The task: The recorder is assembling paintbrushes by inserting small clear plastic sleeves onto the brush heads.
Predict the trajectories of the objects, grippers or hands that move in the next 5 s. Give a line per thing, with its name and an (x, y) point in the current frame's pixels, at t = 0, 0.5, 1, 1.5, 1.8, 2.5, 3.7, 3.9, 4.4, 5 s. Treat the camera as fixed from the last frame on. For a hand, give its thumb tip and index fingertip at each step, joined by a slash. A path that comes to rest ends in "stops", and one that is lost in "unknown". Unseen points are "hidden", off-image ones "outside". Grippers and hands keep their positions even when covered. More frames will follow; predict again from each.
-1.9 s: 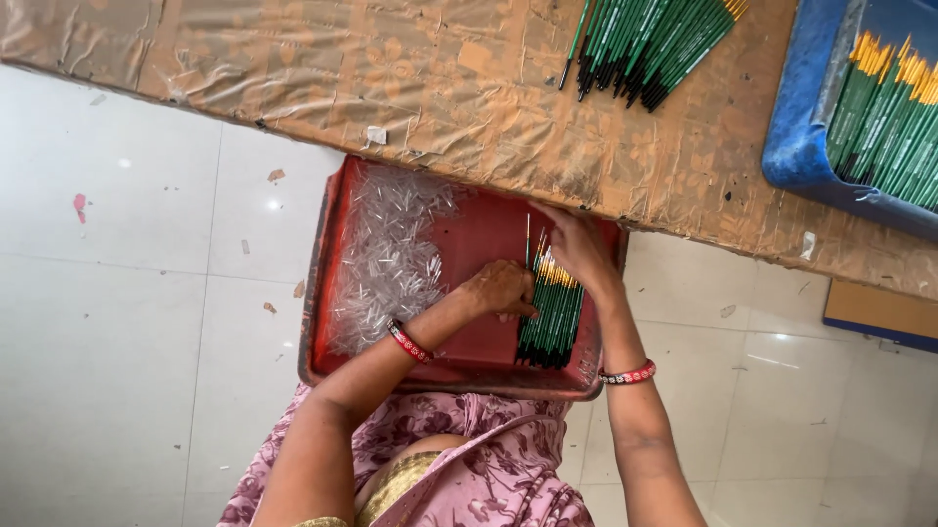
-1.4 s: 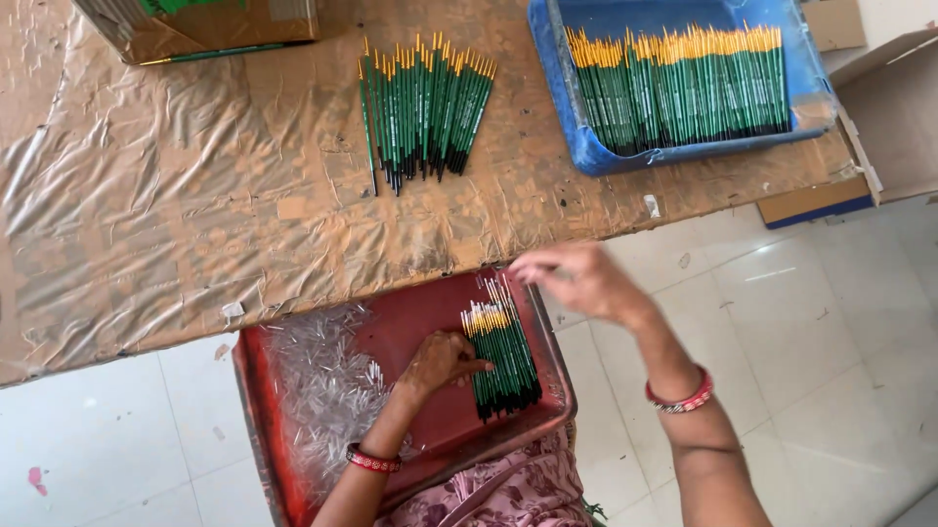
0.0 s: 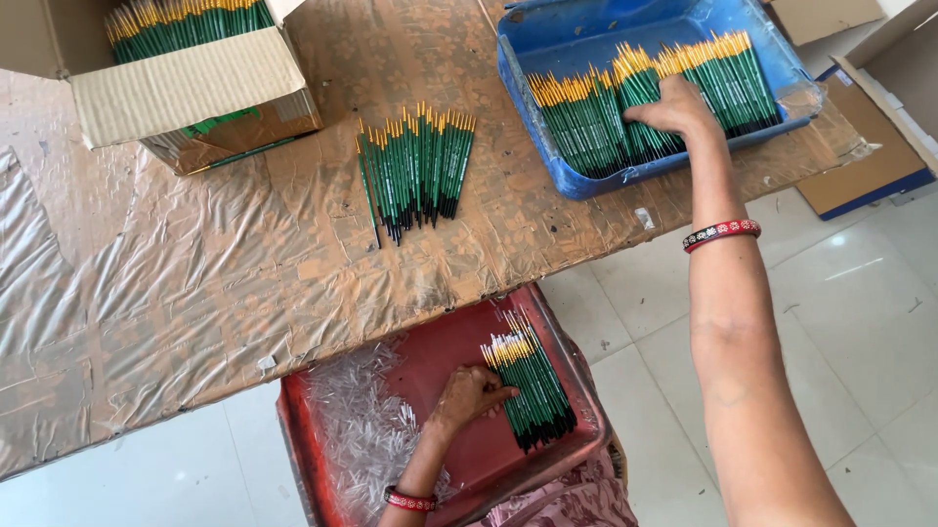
bundle of green paintbrushes: (645, 100) (642, 75) (554, 93) (500, 178) (501, 169) (526, 224) (469, 419) (469, 420) (479, 412) (477, 407)
left hand: (516, 391)/(499, 403) (516, 399)/(498, 413) (512, 442)/(489, 439) (509, 474)/(503, 464) (511, 467)/(502, 459) (482, 423)/(480, 415) (482, 408)/(475, 407) (481, 408)/(469, 416) (473, 400)/(428, 370) (508, 408)/(492, 407)
right hand: (624, 115)/(658, 95) (636, 104)/(662, 76) (537, 92)/(556, 66) (457, 183)/(473, 151) (458, 190)/(471, 186) (482, 267)/(491, 259) (458, 472)/(458, 446) (454, 471)/(455, 460) (457, 457)/(460, 441) (462, 457)/(473, 422)

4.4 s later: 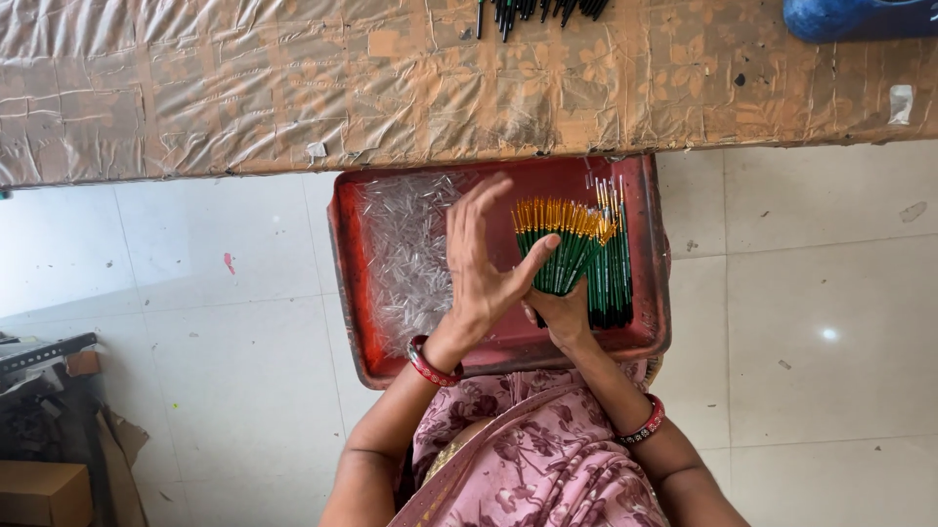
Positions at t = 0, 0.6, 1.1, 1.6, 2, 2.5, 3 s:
left hand: (561, 245)/(520, 188) (599, 271)/(579, 262) unknown
right hand: (518, 285)/(527, 272) (522, 285)/(549, 256) (514, 281)/(526, 296) (515, 283)/(527, 280) (520, 287)/(531, 265) stops

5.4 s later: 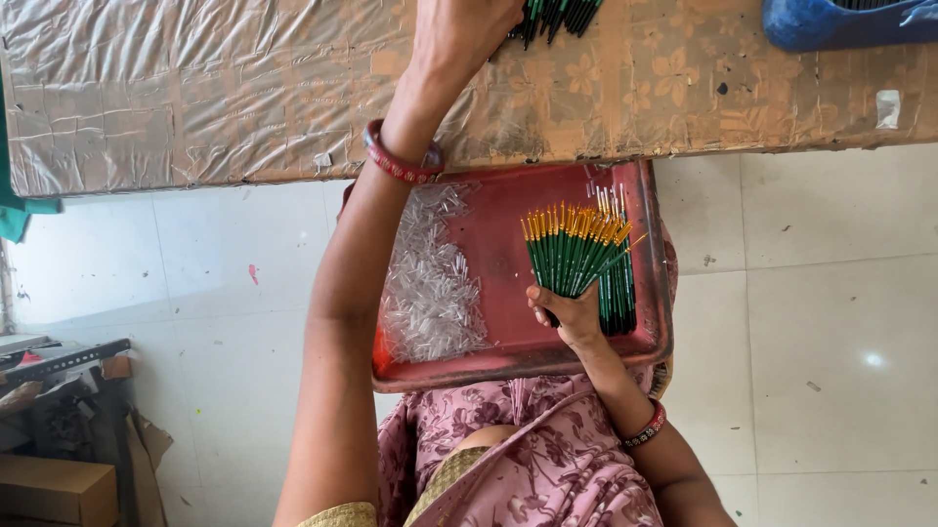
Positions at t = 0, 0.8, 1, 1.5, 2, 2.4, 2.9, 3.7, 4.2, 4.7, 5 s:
bundle of green paintbrushes: (572, 255) (584, 242) (586, 243) (582, 245) (591, 257) (588, 255) (584, 259) (594, 260) (589, 265) (582, 265) (580, 264)
small bunch of green paintbrushes: hidden hidden hidden hidden (569, 229) (568, 268) (558, 262) (447, 217) (504, 232) (498, 230) (497, 226)
right hand: (531, 288)/(538, 277) (547, 277)/(565, 254) (551, 276)/(570, 257) (544, 280)/(563, 263) (540, 279)/(554, 263) (545, 282)/(568, 260) (537, 288)/(558, 264) (541, 288)/(554, 271) (536, 295)/(553, 270) stops

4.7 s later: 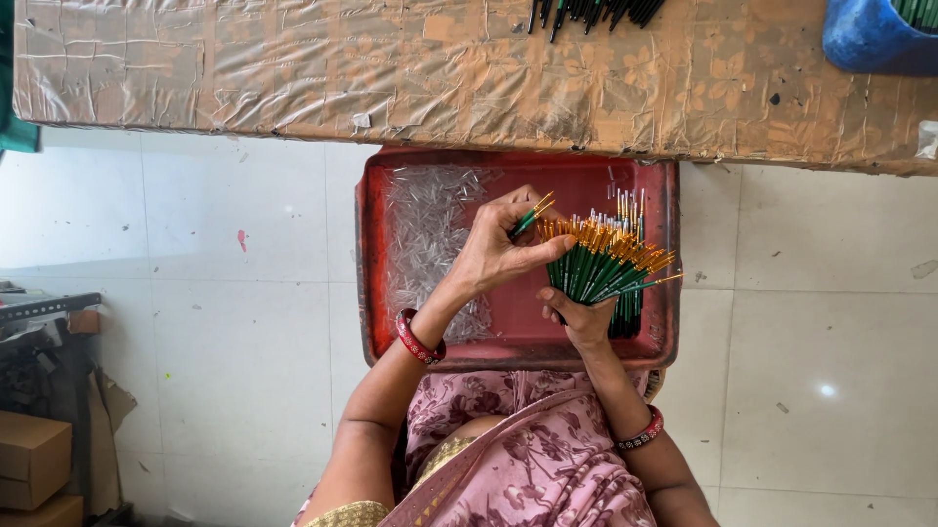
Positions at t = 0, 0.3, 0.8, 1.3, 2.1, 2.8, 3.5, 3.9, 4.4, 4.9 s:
bundle of green paintbrushes: (598, 266) (597, 265) (603, 266) (603, 264) (603, 255) (602, 249) (600, 248) (597, 250) (607, 245) (621, 267)
loose pile of green paintbrushes: (595, 13) (595, 13) (595, 13) (595, 13) outside outside outside outside outside (601, 15)
small bunch of green paintbrushes: (529, 218) (530, 214) (518, 55) hidden hidden hidden hidden hidden hidden hidden
left hand: (565, 243)/(559, 221) (570, 239)/(562, 226) outside unknown
right hand: (547, 287)/(562, 268) (546, 288)/(561, 269) (549, 284)/(560, 279) (550, 279)/(558, 282) (547, 272)/(557, 276) (549, 266)/(558, 273) (548, 263)/(558, 268) (547, 264)/(557, 269) (553, 264)/(562, 265) (562, 274)/(578, 269)

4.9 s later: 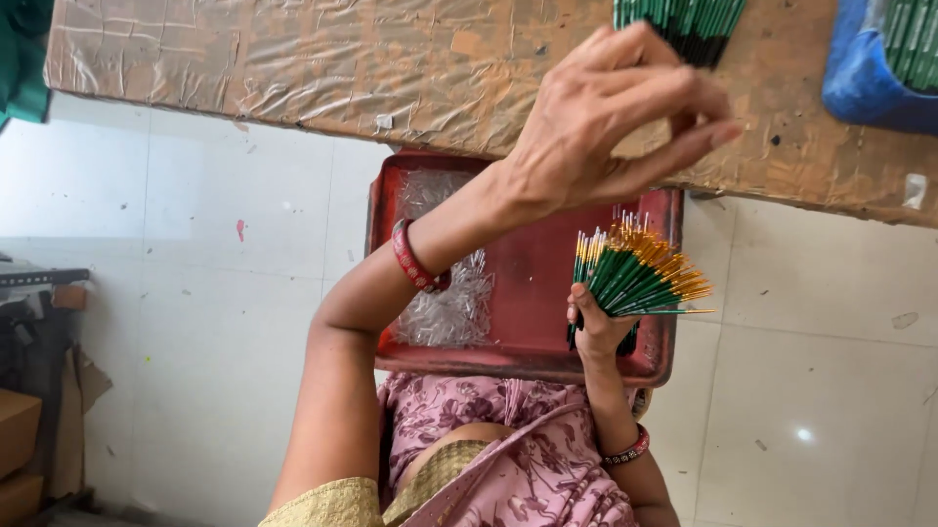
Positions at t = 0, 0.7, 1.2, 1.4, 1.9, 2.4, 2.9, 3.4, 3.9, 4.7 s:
bundle of green paintbrushes: (638, 281) (567, 293) (624, 286) (624, 287) (644, 291) (664, 283) (627, 280) (633, 279) (634, 282) (637, 291)
left hand: (725, 133)/(710, 116) (478, 184)/(481, 178) (501, 185)/(496, 184) (503, 186)/(504, 188) (507, 192)/(508, 193) (511, 188)/(495, 181) (508, 198)/(510, 188) (494, 184)/(487, 173) (491, 193)/(494, 193) (498, 195)/(498, 197)
right hand: (579, 282)/(595, 279) (533, 316)/(534, 315) (576, 289)/(581, 289) (576, 291)/(581, 291) (599, 293)/(602, 291) (616, 283)/(616, 283) (578, 283)/(581, 282) (582, 283)/(585, 284) stops

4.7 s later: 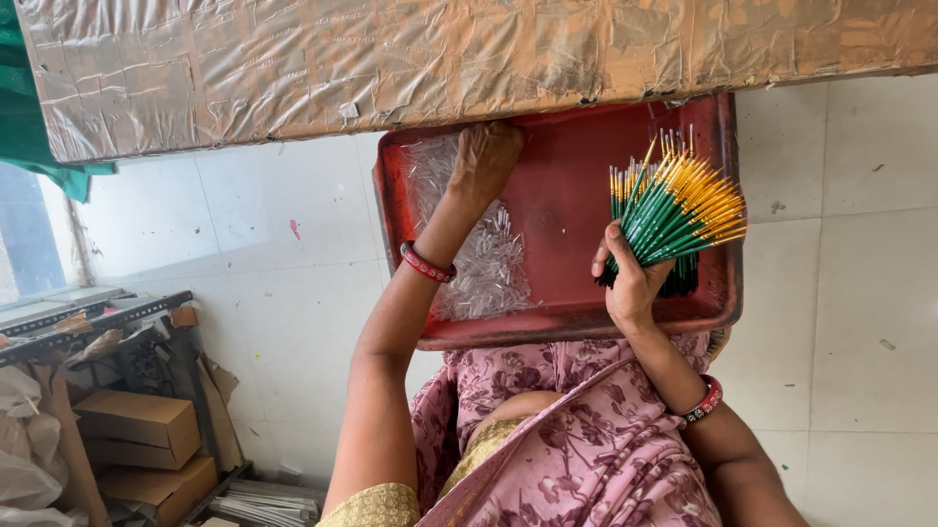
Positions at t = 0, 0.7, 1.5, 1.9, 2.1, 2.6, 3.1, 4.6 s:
bundle of green paintbrushes: (674, 220) (779, 211) (707, 229) (662, 225) (698, 211) (711, 229) (694, 218) (742, 220)
single green paintbrush: hidden (712, 174) (624, 206) (592, 224) (601, 221) hidden hidden hidden
single green paintbrush: hidden hidden hidden hidden hidden (623, 209) (594, 219) hidden
left hand: (506, 142)/(507, 144) (511, 153)/(513, 158) (586, 141)/(612, 130) (585, 162)/(590, 145) (587, 172)/(586, 160) (585, 137)/(613, 126) (584, 162)/(588, 144) (649, 123)/(677, 100)
right hand: (613, 229)/(614, 230) (697, 221)/(700, 211) (627, 248)/(638, 232) (619, 223)/(636, 232) (637, 220)/(645, 219) (629, 242)/(645, 231) (641, 212)/(644, 224) (684, 201)/(684, 214)

